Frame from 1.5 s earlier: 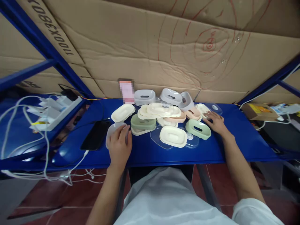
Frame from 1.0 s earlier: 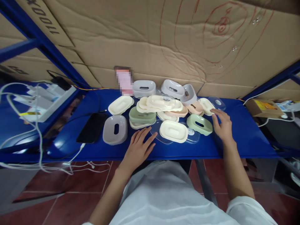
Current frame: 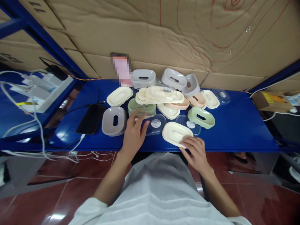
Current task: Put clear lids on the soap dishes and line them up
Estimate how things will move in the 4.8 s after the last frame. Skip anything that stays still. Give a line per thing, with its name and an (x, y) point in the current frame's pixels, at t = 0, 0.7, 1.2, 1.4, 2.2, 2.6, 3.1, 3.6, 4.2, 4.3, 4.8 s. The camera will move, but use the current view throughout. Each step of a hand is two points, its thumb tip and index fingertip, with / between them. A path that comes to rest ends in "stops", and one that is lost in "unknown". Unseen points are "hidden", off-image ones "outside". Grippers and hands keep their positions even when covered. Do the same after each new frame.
green soap dish: (202, 117) (200, 116) (171, 141) (169, 141) (167, 142) (168, 143) (214, 128) (233, 120) stops
clear lid: (191, 126) (191, 126) (191, 126) (191, 126) (169, 141) (170, 141) (217, 126) (235, 118) stops
clear lid: (154, 124) (151, 125) (151, 125) (151, 125) (151, 125) (151, 125) (151, 125) (154, 131) (150, 129) (149, 128) (145, 128)
cream soap dish tray: (178, 134) (171, 143) (169, 152) hidden hidden hidden hidden hidden hidden hidden hidden
cream soap dish tray: (210, 99) (210, 99) (210, 99) (210, 99) (210, 99) (210, 99) (210, 99) (209, 99) (177, 132) (175, 131) (177, 134)
left hand: (148, 122)/(147, 114) (162, 153)/(163, 150) (162, 152)/(164, 147) (162, 152)/(164, 148) (163, 153)/(162, 136) (164, 151)/(164, 138) (154, 145)/(156, 136) (150, 142)/(153, 135) (145, 140)/(148, 132) (144, 140)/(147, 133) (118, 132)/(116, 125)
right hand: (182, 147)/(180, 144) (204, 126)/(203, 120) (176, 153)/(170, 151) (177, 154)/(171, 148) (175, 153)/(173, 142) (178, 153)/(177, 143) (215, 137)/(225, 126) (210, 106)/(211, 105) (188, 146)/(183, 141) (186, 144)/(182, 140) (184, 145)/(186, 142)

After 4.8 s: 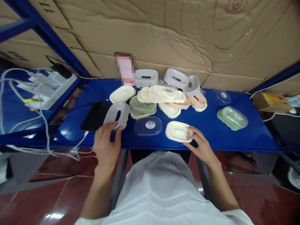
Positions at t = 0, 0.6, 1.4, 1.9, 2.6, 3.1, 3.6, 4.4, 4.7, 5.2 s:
gray soap dish: (117, 116) (179, 131) (170, 132) (170, 131) (212, 118) (219, 123) stops
peach soap dish: (198, 100) (198, 100) (198, 100) (198, 100) (198, 100) (201, 102) (169, 131) (165, 129) (167, 134) (167, 133)
clear lid: (148, 126) (148, 126) (166, 129) (170, 129) (213, 117) (217, 119) (220, 122) stops
cream soap dish tray: (179, 132) (178, 140) hidden hidden hidden hidden hidden hidden hidden hidden
cream soap dish tray: (200, 109) (200, 109) (200, 109) (200, 109) (200, 109) (200, 109) (197, 103) (167, 144) hidden hidden
left hand: (121, 129)/(120, 122) (164, 139)/(171, 135) (160, 141)/(166, 135) (165, 140)/(165, 126) (164, 139)/(166, 132) (163, 139)/(167, 130) (165, 141)/(169, 135) (159, 141)/(164, 133) (165, 146)/(168, 139) (163, 145)/(168, 138)
right hand: (185, 143)/(188, 141) (182, 142)/(181, 135) (174, 143)/(180, 125) (174, 142)/(178, 126) (203, 126)/(211, 114) (203, 109)/(205, 106) (195, 118)/(195, 110) (180, 146)/(176, 141) (178, 146)/(178, 134) (193, 127)/(191, 118)

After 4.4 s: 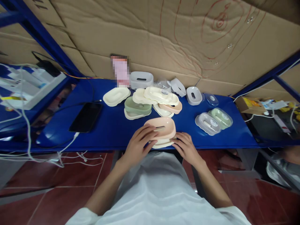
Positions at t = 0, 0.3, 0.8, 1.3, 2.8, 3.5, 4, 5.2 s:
peach soap dish: (160, 129) (162, 134) (162, 133) (161, 131) (161, 137) (212, 98) (211, 98) (214, 100)
gray soap dish: (194, 95) (194, 95) (194, 95) (194, 95) (194, 95) (194, 95) (194, 95) (159, 130)
clear lid: (211, 99) (211, 99) (211, 99) (214, 99) (161, 136) (213, 97) (212, 96) (215, 99)
left hand: (155, 141)/(159, 133) (161, 146)/(163, 139) (158, 145)/(163, 138) (154, 141)/(153, 124) (156, 145)/(156, 128) (155, 142)/(157, 129) (155, 142)/(159, 135) (152, 140)/(157, 132)
right hand: (175, 146)/(171, 141) (172, 146)/(173, 134) (187, 128)/(184, 119) (210, 98)/(218, 96) (166, 148)/(160, 135) (209, 103)/(217, 93) (206, 99)/(217, 94) (171, 141)/(164, 137)

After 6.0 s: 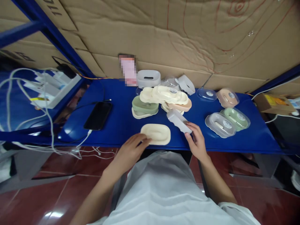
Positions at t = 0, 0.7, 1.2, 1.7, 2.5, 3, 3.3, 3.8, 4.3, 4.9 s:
gray soap dish: (179, 121) (160, 135) (165, 135) (163, 137) (161, 137) (160, 137) (192, 117) (200, 97) (204, 99) (204, 99)
peach soap dish: (183, 106) (183, 106) (183, 106) (183, 106) (183, 106) (183, 106) (183, 106) (183, 106) (180, 108) (180, 113)
clear lid: (207, 94) (203, 95) (205, 96) (160, 137) (159, 136) (160, 136) (192, 116) (200, 96) (206, 98) (206, 98)
cream soap dish tray: (167, 108) (167, 108) (167, 108) (167, 108) (167, 108) (167, 108) (167, 108) (167, 108) (167, 108) (172, 127)
left hand: (144, 145)/(152, 141) (154, 145)/(159, 139) (160, 145)/(160, 124) (162, 147)/(156, 121) (160, 146)/(159, 126) (160, 146)/(159, 125) (156, 140)/(156, 124) (157, 139)/(160, 131) (165, 130)/(170, 120) (165, 133)/(169, 121)
right hand: (186, 134)/(184, 127) (201, 104)/(199, 95) (202, 104)/(204, 91) (167, 144)/(162, 129) (163, 149)/(156, 135) (163, 148)/(158, 133) (190, 125)/(193, 106) (196, 99)/(197, 92) (183, 112)/(187, 99) (181, 121)/(179, 116)

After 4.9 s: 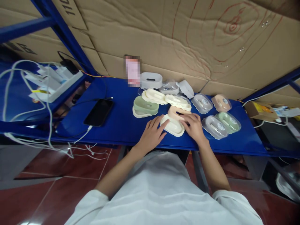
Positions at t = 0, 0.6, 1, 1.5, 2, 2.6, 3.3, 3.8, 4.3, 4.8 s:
peach soap dish: (179, 114) (171, 126) (166, 131) (163, 128) (161, 130) (201, 104) (210, 95) stops
gray soap dish: (187, 89) (187, 89) (187, 89) (187, 89) (187, 89) (187, 89) (187, 89) (187, 89) (187, 89) (189, 100)
clear lid: (180, 101) (180, 101) (180, 105) (166, 124) (162, 128) (201, 103) (211, 94) (213, 95) stops
cream soap dish tray: (179, 103) (179, 103) (179, 103) (179, 103) (179, 103) (179, 103) (179, 103) (174, 109) (185, 112) (185, 112)
left hand: (164, 132)/(169, 121) (165, 135)/(167, 132) (160, 139)/(160, 135) (163, 140)/(158, 118) (163, 139)/(159, 118) (159, 136)/(158, 119) (159, 135)/(162, 126) (160, 136)/(162, 128) (161, 137)/(164, 128) (162, 137)/(165, 129)
right hand: (179, 121)/(178, 117) (171, 142)/(167, 133) (184, 113)/(185, 104) (171, 135)/(167, 121) (164, 141)/(159, 129) (200, 108)/(206, 98) (208, 98)/(214, 90) (177, 114)/(177, 109) (193, 105)/(191, 97) (188, 107)/(190, 103)

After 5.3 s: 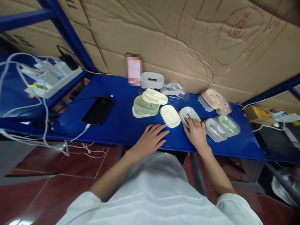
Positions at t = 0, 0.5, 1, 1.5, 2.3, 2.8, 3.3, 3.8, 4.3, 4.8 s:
gray soap dish: (189, 117) (179, 134) (173, 134) (166, 132) (164, 130) (166, 131) (196, 118) (194, 111) stops
green soap dish: (146, 106) (146, 106) (146, 106) (146, 106) (146, 106) (146, 106) (147, 107) (161, 128) (159, 120) (172, 125)
clear lid: (175, 87) (175, 87) (175, 87) (175, 87) (164, 129) (167, 130) (197, 116) (195, 110) stops
cream soap dish tray: (170, 116) (170, 116) (170, 116) (170, 116) (170, 116) (170, 116) (170, 116) (174, 105) (178, 123) hidden
left hand: (165, 140)/(169, 132) (171, 144)/(182, 132) (166, 146)/(172, 139) (160, 140)/(163, 135) (160, 140)/(159, 122) (161, 141)/(161, 125) (146, 115)/(149, 107) (156, 138)/(163, 136) (156, 131)/(160, 128) (170, 133)/(172, 130)
right hand: (185, 125)/(184, 118) (178, 147)/(172, 138) (175, 148)/(169, 140) (177, 97)/(184, 84) (171, 143)/(170, 131) (171, 143)/(171, 131) (193, 122)/(201, 116) (181, 120)/(177, 110) (177, 135)/(171, 128) (175, 139)/(174, 128)

